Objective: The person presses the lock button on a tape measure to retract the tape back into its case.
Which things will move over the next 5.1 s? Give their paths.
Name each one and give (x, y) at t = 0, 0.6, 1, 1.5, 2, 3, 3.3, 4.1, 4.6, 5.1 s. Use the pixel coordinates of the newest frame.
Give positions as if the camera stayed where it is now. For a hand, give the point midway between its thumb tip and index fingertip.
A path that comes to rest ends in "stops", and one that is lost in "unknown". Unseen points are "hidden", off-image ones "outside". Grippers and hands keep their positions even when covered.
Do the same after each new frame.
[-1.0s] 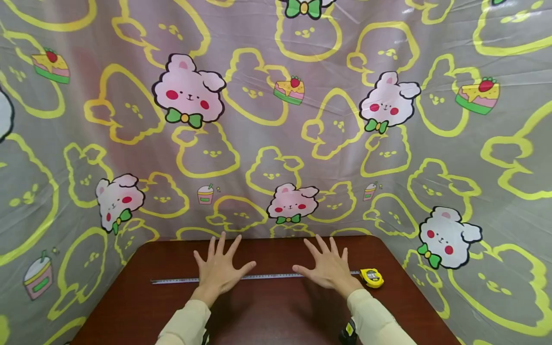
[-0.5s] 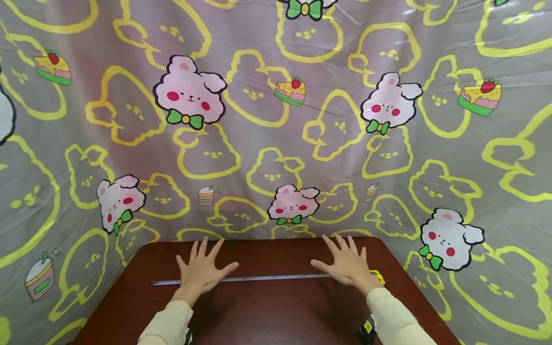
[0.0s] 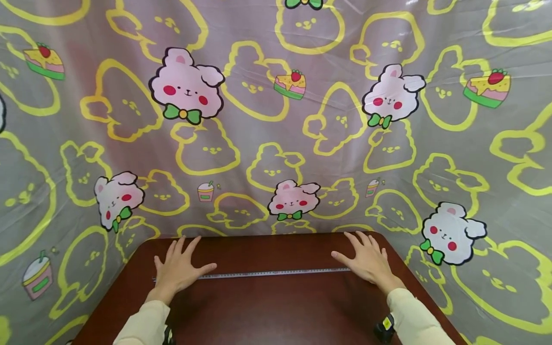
yellow tape measure: (373, 274) (373, 274) (373, 274) (373, 274) (371, 272) (377, 271) (382, 272) (394, 257) (397, 253) (400, 252)
left hand: (206, 251) (172, 265) (152, 273) (154, 279) (159, 280) (154, 280) (154, 275) (139, 256) (134, 255) (135, 254)
right hand: (340, 243) (367, 249) (377, 255) (378, 266) (367, 271) (375, 270) (380, 269) (387, 253) (386, 248) (389, 247)

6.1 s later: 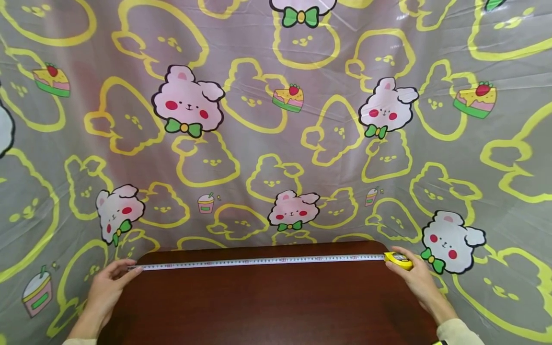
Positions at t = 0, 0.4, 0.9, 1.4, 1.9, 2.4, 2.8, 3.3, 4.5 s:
yellow tape measure: (398, 260) (394, 261) (389, 260) (382, 258) (379, 258) (377, 260) (374, 259) (366, 260) (357, 260)
left hand: (139, 266) (143, 264) (147, 263) (152, 261) (154, 262) (161, 261) (167, 259) (171, 258) (185, 257)
right hand: (389, 256) (384, 257) (380, 253) (374, 253) (369, 254) (368, 255) (364, 255) (356, 257) (345, 259)

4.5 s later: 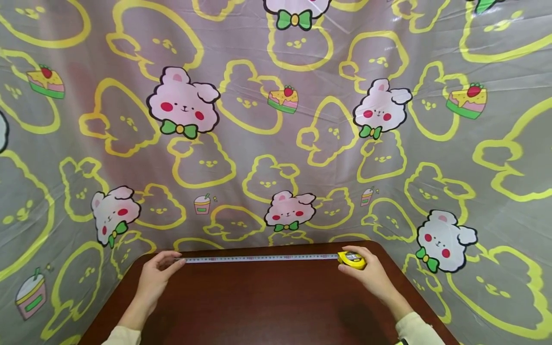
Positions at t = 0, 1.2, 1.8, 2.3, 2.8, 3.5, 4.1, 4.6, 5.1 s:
yellow tape measure: (352, 260) (340, 259) (334, 260) (325, 262) (319, 264) (311, 267) (305, 269) (298, 271) (292, 271)
left hand: (181, 257) (194, 256) (203, 257) (213, 258) (219, 259) (227, 262) (237, 263) (242, 263) (252, 264)
right hand: (340, 258) (329, 257) (322, 259) (313, 261) (307, 262) (300, 266) (292, 269) (286, 269) (279, 270)

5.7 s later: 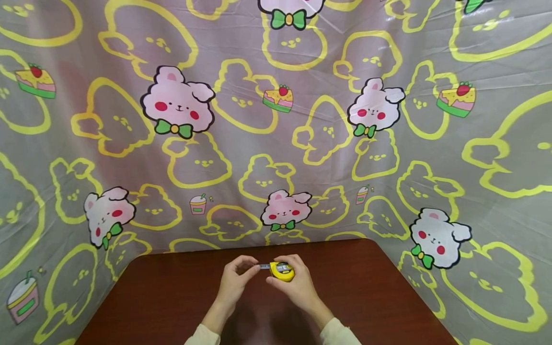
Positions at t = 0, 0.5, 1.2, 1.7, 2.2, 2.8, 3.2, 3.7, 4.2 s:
yellow tape measure: (282, 271) (278, 272) (277, 273) (278, 274) (285, 274) (290, 282) (289, 293) (288, 303) (287, 307)
left hand: (259, 265) (265, 266) (267, 266) (265, 267) (257, 266) (251, 267) (249, 268) stops
right hand: (269, 270) (266, 272) (264, 273) (266, 273) (273, 273) (277, 282) (278, 293) (278, 304) (278, 308)

